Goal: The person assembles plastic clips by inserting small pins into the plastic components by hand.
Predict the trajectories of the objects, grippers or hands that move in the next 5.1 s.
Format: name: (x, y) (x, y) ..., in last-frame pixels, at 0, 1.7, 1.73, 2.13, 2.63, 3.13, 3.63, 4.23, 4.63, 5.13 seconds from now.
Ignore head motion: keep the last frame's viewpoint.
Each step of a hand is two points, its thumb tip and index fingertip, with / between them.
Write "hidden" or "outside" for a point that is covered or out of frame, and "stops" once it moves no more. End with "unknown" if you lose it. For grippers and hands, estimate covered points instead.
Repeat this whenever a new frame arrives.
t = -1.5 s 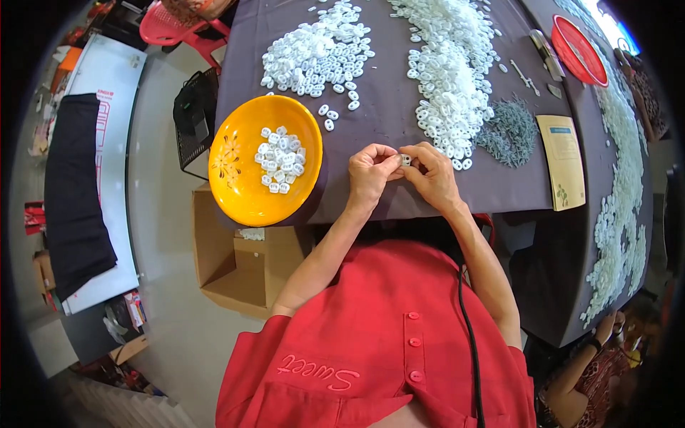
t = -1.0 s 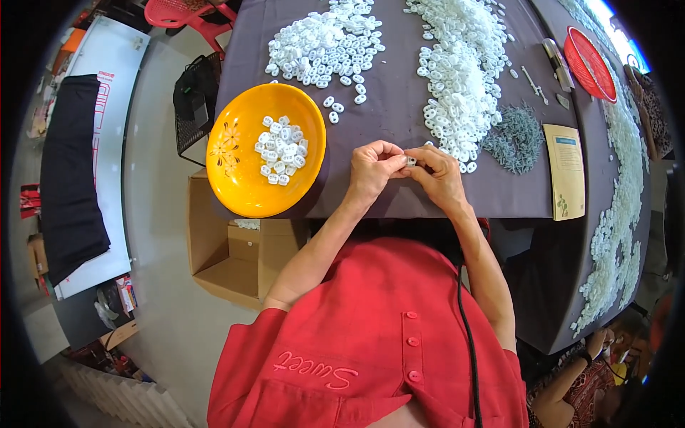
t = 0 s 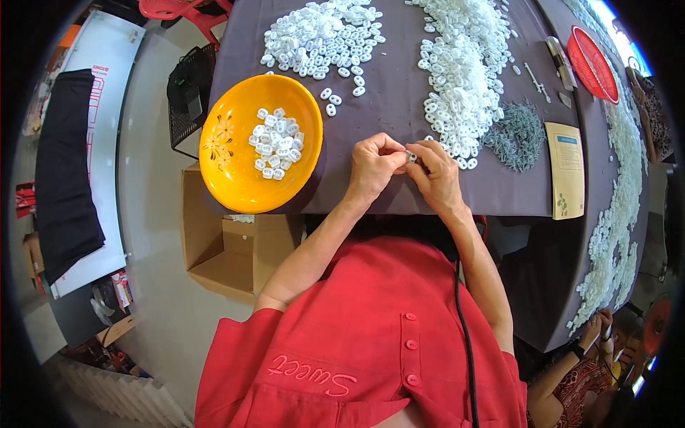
right hand: (412, 162)/(412, 148) (416, 159)/(412, 143) (416, 157)/(413, 144) (412, 155)/(408, 149) (412, 151)/(407, 146) (416, 149)/(412, 145) (418, 151)/(415, 146) (413, 164)/(417, 149) stops

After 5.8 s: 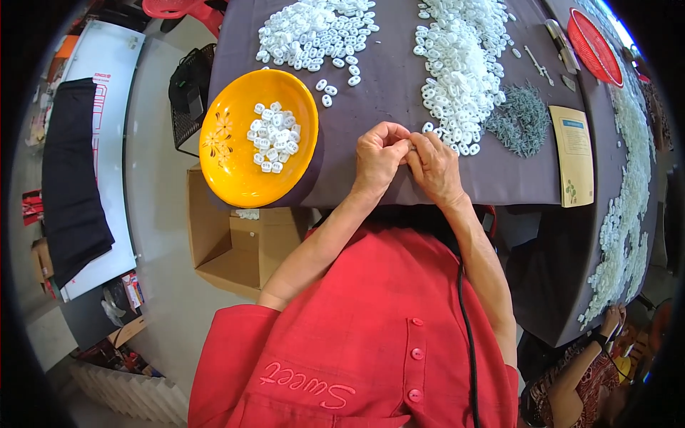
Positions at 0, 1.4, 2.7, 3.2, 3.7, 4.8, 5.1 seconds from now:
white oval two-hole plastic piece: hidden hidden (428, 127) (426, 140) (419, 145) stops
left hand: (408, 137)/(408, 135) (407, 151)/(404, 144) stops
right hand: (410, 149)/(412, 140) (422, 138)/(420, 133) (432, 131)/(439, 127) (428, 134)/(430, 133) (423, 148)/(416, 138) stops

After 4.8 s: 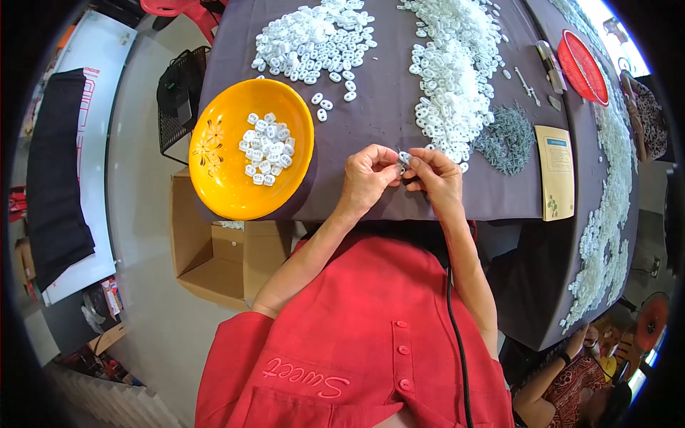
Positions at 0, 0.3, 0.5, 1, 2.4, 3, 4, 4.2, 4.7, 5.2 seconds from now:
white oval two-hole plastic piece: (407, 159) (407, 161) (404, 162) (405, 159) (406, 165) (406, 170) stops
right hand: (414, 159)/(409, 152) (413, 161)/(408, 154) (412, 163)/(408, 155) (414, 161)/(410, 155) (402, 173)/(408, 157) (399, 175)/(403, 160) stops

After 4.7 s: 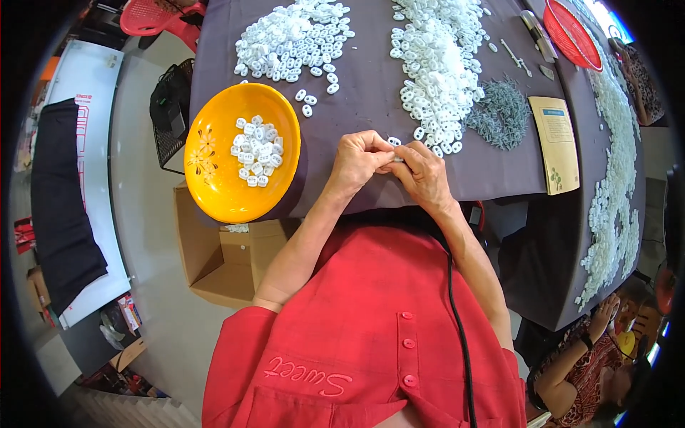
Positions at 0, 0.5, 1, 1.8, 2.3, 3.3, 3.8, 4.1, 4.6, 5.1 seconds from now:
white plastic clip half with pin: (397, 159) (395, 158) (395, 156) (318, 148) (258, 151) hidden hidden hidden hidden hidden
white oval two-hole plastic piece: (398, 159) (396, 157) (396, 155) (321, 147) (259, 150) hidden hidden hidden hidden hidden
left hand: (393, 150)/(392, 152) (389, 149)/(390, 147) (387, 149)/(389, 147) (312, 145)/(316, 136) (257, 156)/(257, 149) (425, 133)/(428, 124) (404, 123)/(406, 117) (417, 131)/(422, 119) (416, 131)/(420, 123) (420, 130)/(418, 127)
right hand: (393, 163)/(395, 150) (394, 166)/(394, 145) (397, 163)/(398, 147) (455, 160)/(455, 154) (487, 147)/(487, 143) (473, 140)/(474, 136) (472, 140)/(475, 138) (481, 141)/(480, 133) (475, 142)/(478, 132) (472, 140)/(473, 136)

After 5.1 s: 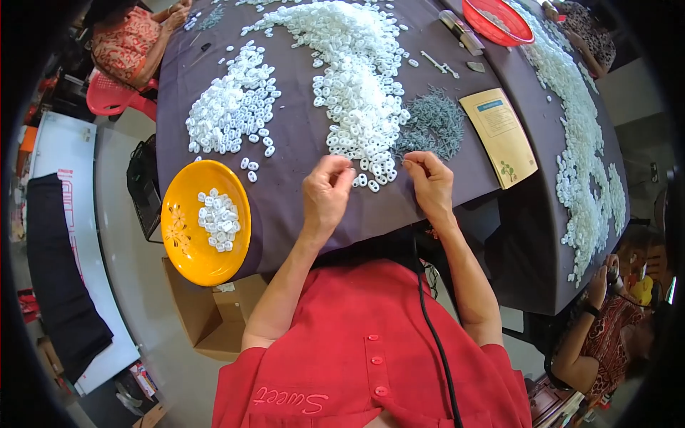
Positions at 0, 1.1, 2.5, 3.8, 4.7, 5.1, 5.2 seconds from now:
white plastic clip half: (352, 168) (380, 183) (378, 185) (375, 190) stops
small grey pin: (404, 160) (382, 185) (380, 179) (377, 187) stops
left hand: (353, 169)/(351, 166) (378, 185)/(380, 188) (378, 177)/(380, 184) (373, 190)/(375, 185) stops
right hand: (408, 163)/(407, 159) (386, 185)/(384, 179) (386, 180)/(381, 175) (380, 185)/(378, 185) (380, 189)/(379, 180) (381, 190)/(379, 185) (381, 190)/(378, 186)

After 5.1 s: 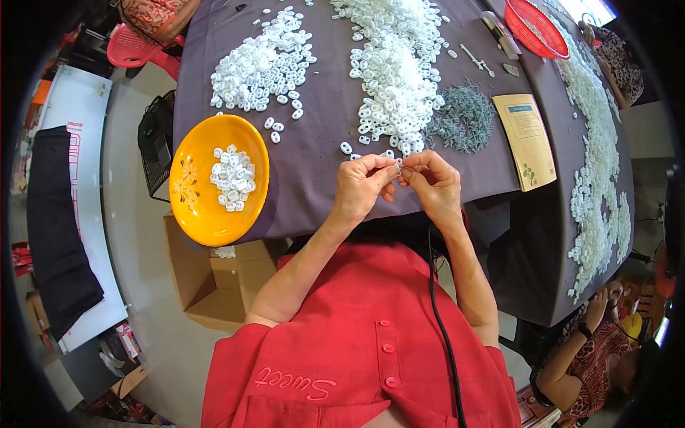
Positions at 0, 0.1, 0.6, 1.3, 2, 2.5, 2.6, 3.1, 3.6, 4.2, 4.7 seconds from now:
white plastic clip half: (398, 169) (397, 169) (376, 174) (350, 173) (355, 158) (368, 161) (369, 160) (373, 159) (372, 161) (372, 158) (378, 160)
small grey pin: (400, 169) (399, 169) (377, 173) (351, 171) (356, 156) (369, 160) (370, 159) (374, 158) (373, 160) hidden hidden
white oval two-hole plastic piece: hidden hidden hidden (381, 154) (361, 148) (373, 155) (382, 149) (379, 149) (374, 155) (376, 154) (380, 157)
left hand: (395, 167)/(398, 165) (395, 168)/(398, 166) (373, 170)/(377, 166) (347, 171)/(350, 167) (347, 156)/(351, 154) (360, 154)/(364, 152) (363, 155)/(367, 153) (368, 157)/(371, 156) (368, 158)/(370, 157) (370, 155)/(372, 155) (376, 155)/(378, 157)
right hand: (407, 170)/(406, 164) (406, 170)/(405, 166) (384, 173)/(382, 161) (373, 156)/(368, 146) (365, 145)/(362, 136) (381, 157)/(377, 153) (388, 151)/(384, 146) (385, 152)/(384, 143) (380, 158)/(379, 149) (378, 164)/(378, 150) (378, 166)/(379, 149)

